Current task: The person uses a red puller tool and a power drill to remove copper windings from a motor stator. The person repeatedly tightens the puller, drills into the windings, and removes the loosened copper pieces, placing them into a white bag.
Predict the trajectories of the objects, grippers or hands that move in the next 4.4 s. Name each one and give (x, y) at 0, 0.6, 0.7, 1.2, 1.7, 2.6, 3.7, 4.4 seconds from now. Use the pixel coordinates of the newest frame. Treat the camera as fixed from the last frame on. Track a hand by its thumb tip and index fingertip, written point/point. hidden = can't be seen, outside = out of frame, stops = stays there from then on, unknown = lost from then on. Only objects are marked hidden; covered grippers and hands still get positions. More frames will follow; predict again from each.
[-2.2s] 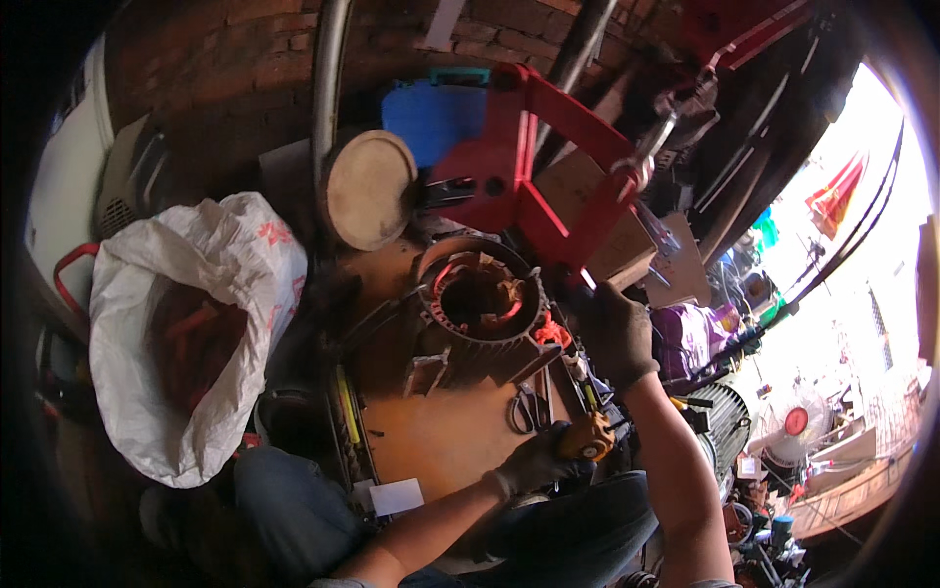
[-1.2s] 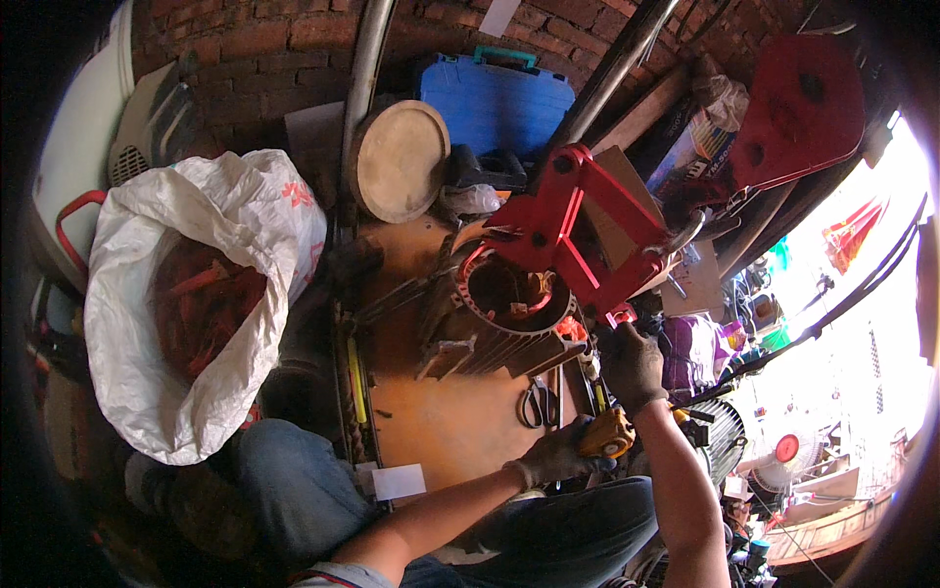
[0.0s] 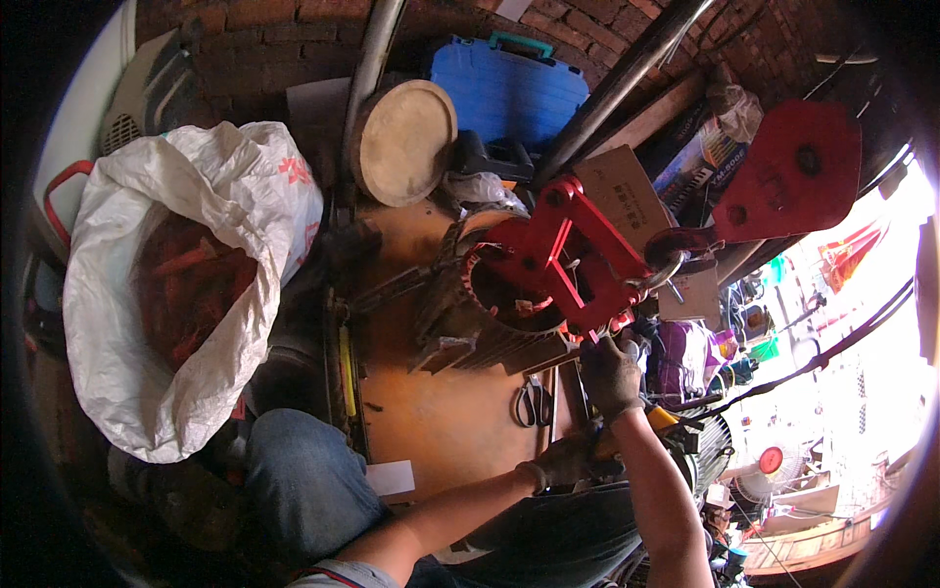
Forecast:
red scissor puller clamp: (561, 262) (580, 262) (575, 258) (574, 258) (560, 264) (547, 260) (535, 236) (538, 223)
left hand: (616, 472)/(614, 434) (619, 444)/(634, 439) (617, 442)/(632, 437) (631, 460)/(644, 445) (608, 424)/(624, 423) (618, 455)/(624, 434) (627, 461)/(615, 422) (622, 463)/(601, 437)
right hand: (586, 350)/(594, 344) (591, 351)/(602, 351) (589, 348)/(598, 351) (592, 344)/(601, 350) (579, 349)/(589, 349) (576, 348)/(584, 346) (587, 318)/(597, 313) (605, 289)/(622, 293)

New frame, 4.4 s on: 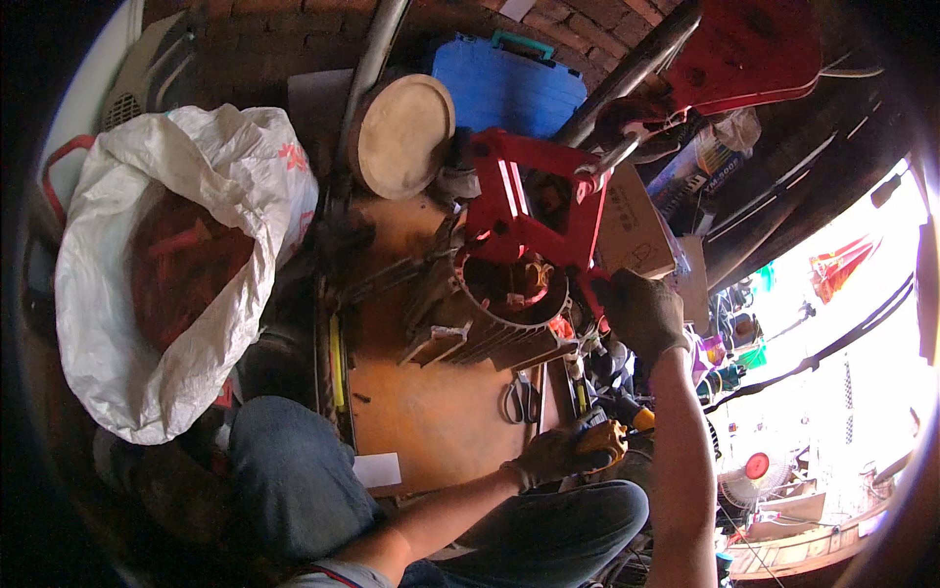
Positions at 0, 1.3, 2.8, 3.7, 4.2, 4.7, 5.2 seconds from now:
red scissor puller clamp: (532, 218) (547, 212) (600, 193) (662, 170) (681, 171) (682, 153) (741, 155)
yellow hoist control pendant: (601, 444) (597, 452) (592, 453) (589, 450) (628, 432) stops
bundle of copper windings: (464, 253) (464, 253) (464, 253) (464, 253) (464, 253) (509, 152) (234, 17)
left hand: (610, 460)/(589, 434) (599, 471)/(583, 449) (597, 470)/(579, 447) (592, 466)/(574, 443) (583, 396)/(554, 265) (534, 170)/(523, 136) (168, 38)/(192, 20)
right hand: (596, 284)/(613, 289) (613, 285)/(625, 288) (672, 272)/(685, 286) (737, 272)/(737, 271) (749, 310)/(749, 312) (707, 319)/(710, 317) (699, 300)/(687, 296)

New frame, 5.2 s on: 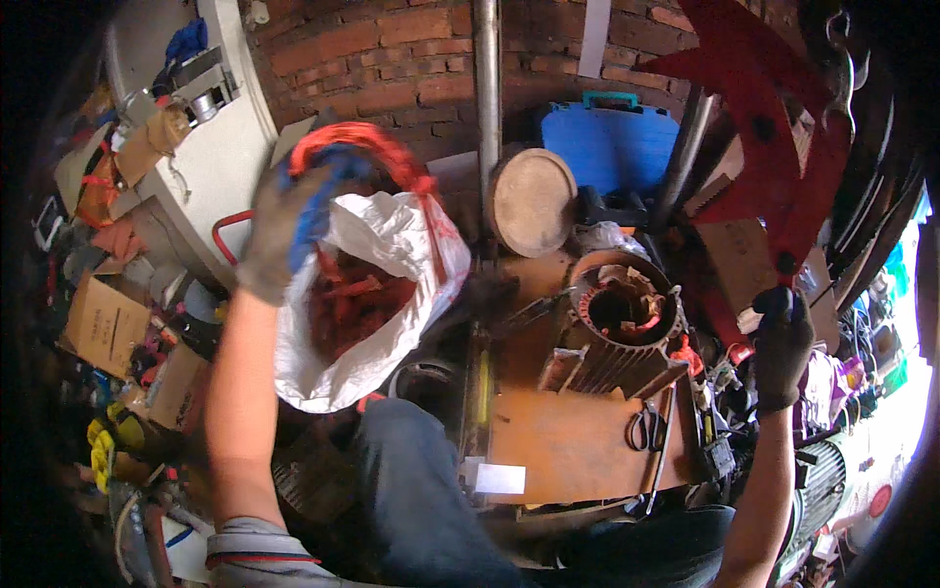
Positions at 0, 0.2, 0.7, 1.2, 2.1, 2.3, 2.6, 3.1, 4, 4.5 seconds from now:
red scissor puller clamp: (778, 140) (773, 135) (754, 139) (765, 164) (750, 179) (750, 177) (742, 175) (762, 183) (749, 176) (754, 176)
bundle of copper windings: (367, 144) (279, 187) (349, 314) (369, 315) stops
left hand: (332, 166)/(341, 152) (234, 194)/(253, 184) (339, 274)/(330, 254) (675, 360)/(675, 336) (594, 321)/(581, 307) (570, 289)/(550, 273) (595, 314)/(595, 294) (626, 300)/(629, 292) (617, 291)/(634, 263) (635, 267)/(634, 252)
right hand: (778, 298)/(769, 298) (779, 287)/(771, 286) (766, 282)/(770, 286) (779, 318)/(780, 304) (780, 296)/(781, 309) (784, 299)/(784, 308) (780, 297)/(782, 303) (792, 307)/(794, 320) (786, 297)/(786, 310) (789, 300)/(796, 305)

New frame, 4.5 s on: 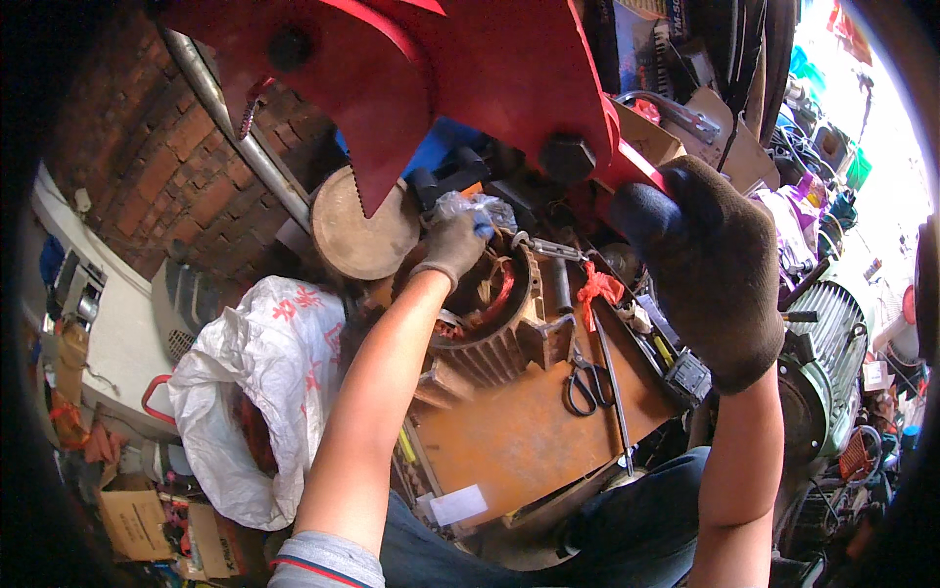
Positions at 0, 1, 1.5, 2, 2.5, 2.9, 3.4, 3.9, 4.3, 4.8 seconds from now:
red scissor puller clamp: (433, 73) (420, 81) (433, 74) (443, 80) (491, 69) (535, 44) (512, 43) outside outside (366, 4)
yellow hoist control pendant: (666, 392) (666, 392) (666, 392) (666, 392) (666, 392) (676, 374) (686, 355) (653, 407) (678, 434) (669, 428)
left hand: (485, 230)/(478, 215) (492, 273)/(501, 252) (473, 288)/(466, 266) (483, 261)/(468, 249) (619, 395)/(613, 323) (720, 350)/(694, 268) (694, 391)/(680, 325) (639, 450)/(653, 381) (657, 476)/(671, 412) (658, 467)/(660, 413)
right hand: (618, 208)/(648, 202) (612, 213)/(648, 215) (630, 216)/(652, 214) (624, 215)/(649, 207) (661, 204)/(669, 205) (666, 235)/(662, 217) (659, 243)/(667, 251) (651, 277)/(632, 278) (620, 314)/(595, 379) (543, 372)/(498, 426)

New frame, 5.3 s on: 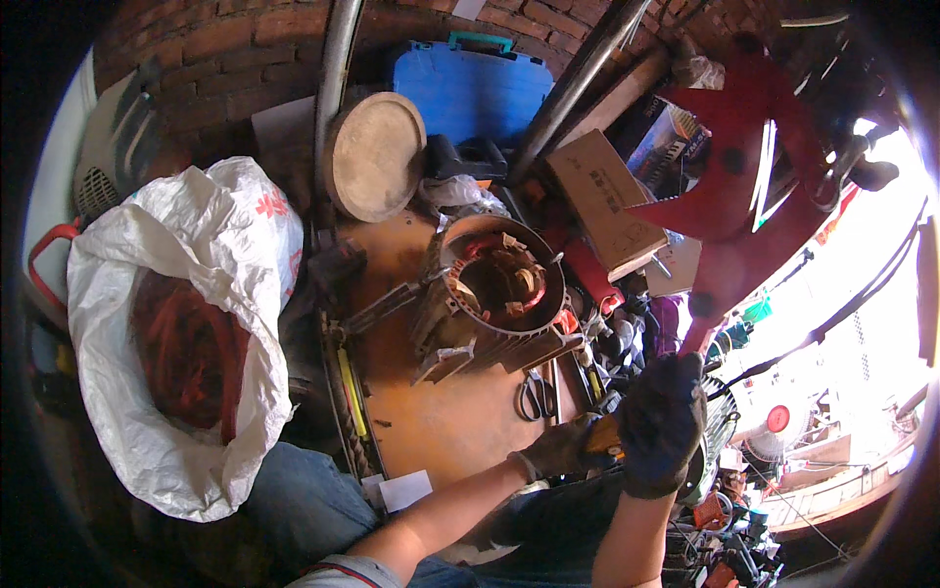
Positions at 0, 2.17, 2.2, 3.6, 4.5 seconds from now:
red scissor puller clamp: (742, 184) (570, 245) (569, 245) (552, 259) (554, 251)
yellow hoist control pendant: (602, 438) (615, 427) (614, 428) (622, 434) (627, 436)
left hand: (607, 462)/(600, 422) (603, 455)/(609, 424) (603, 455)/(609, 424) (608, 451)/(617, 424) (609, 447)/(620, 421)
right hand: (698, 363)/(665, 390) (556, 360)/(539, 374) (555, 360)/(538, 375) (546, 360)/(535, 384) (563, 348)/(550, 369)

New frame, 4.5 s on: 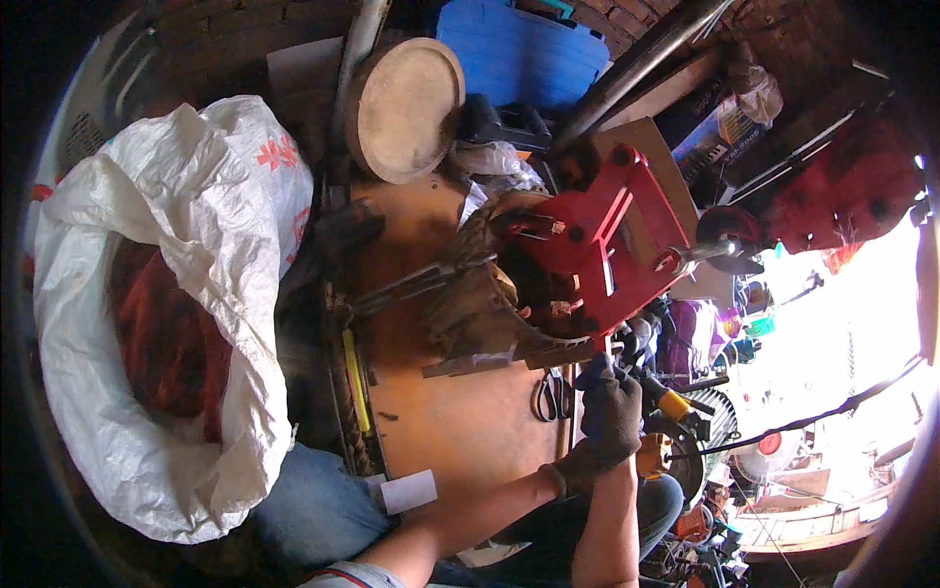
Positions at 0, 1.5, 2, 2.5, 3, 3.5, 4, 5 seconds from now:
red scissor puller clamp: (605, 247) (602, 208) (604, 205) (611, 198) (609, 198) (626, 199) (630, 191) (632, 241)
yellow hoist control pendant: (649, 456) (638, 437) (639, 438) (640, 440) (637, 439) (639, 444) (638, 448) (645, 439)
left hand: (623, 459)/(636, 432) (635, 464)/(634, 407) (642, 464)/(637, 400) (642, 469)/(632, 405) (639, 465)/(627, 404) (643, 471)/(630, 409) (630, 471)/(638, 424) (624, 456)/(638, 420)
right hand: (601, 357)/(582, 377) (632, 324)/(636, 317) (648, 324)/(639, 315) (658, 341)/(659, 316) (662, 339)/(662, 317) (683, 348)/(671, 321) (688, 329)/(686, 322) (612, 385)/(620, 382)

